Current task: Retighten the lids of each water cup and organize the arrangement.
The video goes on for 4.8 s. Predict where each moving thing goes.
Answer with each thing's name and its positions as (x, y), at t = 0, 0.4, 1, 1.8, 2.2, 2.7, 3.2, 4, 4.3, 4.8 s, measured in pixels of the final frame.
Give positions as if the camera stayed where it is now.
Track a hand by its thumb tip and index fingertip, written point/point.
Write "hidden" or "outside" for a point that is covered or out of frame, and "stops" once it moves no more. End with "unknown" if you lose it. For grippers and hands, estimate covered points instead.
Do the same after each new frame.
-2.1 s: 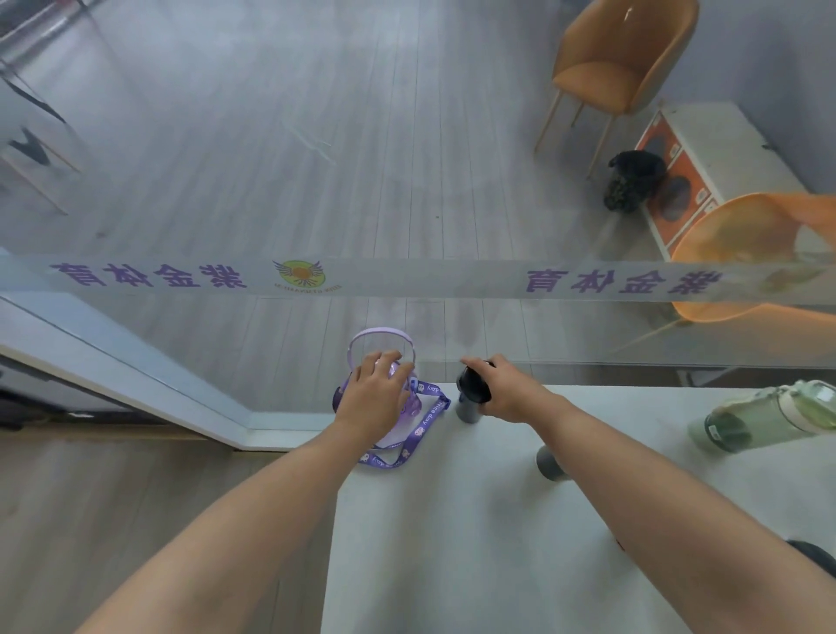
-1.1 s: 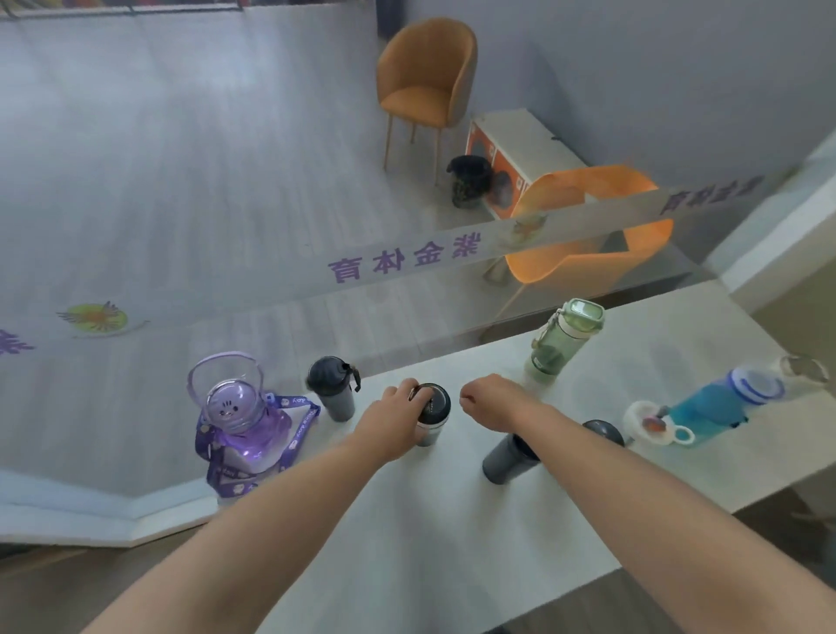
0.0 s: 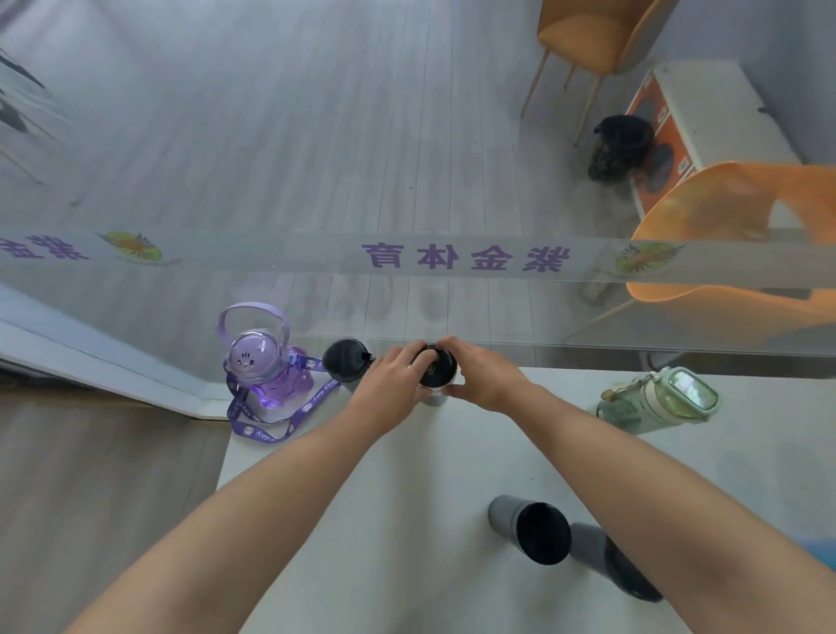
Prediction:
slim black thermos: (530, 528) (530, 528) (528, 496) (519, 376) stops
green bottle: (657, 403) (657, 403) (657, 403) (657, 403) (657, 403) (657, 403) (639, 404) (602, 385) (600, 386) (606, 381)
gray cup with black flip lid: (615, 561) (615, 561) (615, 561) (615, 561) (615, 561) (634, 574) (639, 531) (614, 477) (610, 475) (691, 467)
left hand: (428, 392)/(429, 356) (503, 471)/(502, 452) (540, 522)/(554, 481) (537, 385)/(542, 347) (551, 396)/(559, 345) (620, 591)/(659, 544) (641, 560)/(671, 522) (627, 512)/(632, 462) (624, 506)/(629, 458) (695, 500)/(717, 455)
right hand: (443, 389)/(437, 348) (516, 391)/(534, 413) (587, 463)/(597, 477) (584, 384)/(598, 398) (593, 391)/(599, 403) (697, 504)/(684, 501) (681, 443)/(690, 384) (637, 399)/(626, 355) (625, 398)/(612, 352) (747, 408)/(727, 384)

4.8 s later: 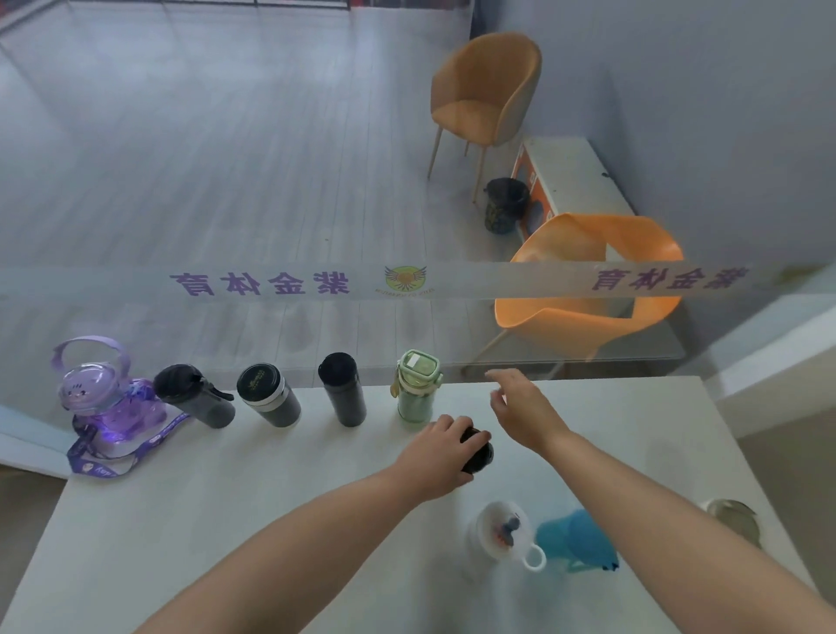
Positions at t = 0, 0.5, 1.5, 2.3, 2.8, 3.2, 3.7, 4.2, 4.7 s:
gray cup with black flip lid: (474, 451) (500, 397) (493, 393) stops
white cup with ring on lid: (498, 536) (498, 536) (498, 536) (547, 458) (560, 407) (555, 397) stops
teal bottle: (576, 541) (576, 541) (576, 541) (576, 541) (576, 541) (576, 541) (576, 541) (585, 511) (642, 419)
left hand: (466, 476)/(481, 435) (508, 414)/(503, 377) (534, 524)/(544, 482) (548, 482)/(570, 442) (575, 419)/(576, 389) (570, 414)/(569, 383) (637, 487)/(614, 461) (592, 542)/(604, 492) (660, 441)/(663, 395)
right hand: (495, 393)/(487, 376) (517, 391)/(516, 385) (554, 430)/(550, 431) (590, 445)/(580, 447) (594, 400)/(589, 403) (585, 392)/(580, 396) (628, 442)/(622, 445) (636, 467)/(626, 466) (676, 398)/(658, 409)

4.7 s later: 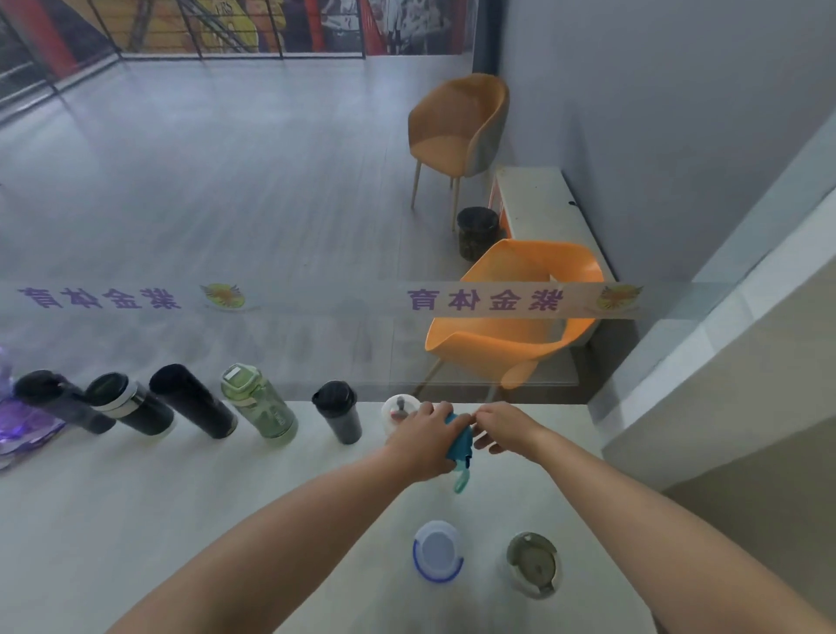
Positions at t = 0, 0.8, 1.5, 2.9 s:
teal bottle: (458, 441) (485, 414) (476, 415) (476, 415)
translucent bottle with blue-rimmed lid: (438, 552) (438, 552) (446, 555) (551, 416)
clear cup with gray-green lid: (533, 563) (533, 563) (526, 558) (589, 419)
left hand: (454, 462)/(467, 416) (494, 427)/(490, 377) (417, 585)/(464, 541) (558, 431)/(561, 390)
right hand: (480, 419)/(467, 430) (499, 397)/(490, 402) (500, 577)/(514, 519) (598, 437)/(583, 396)

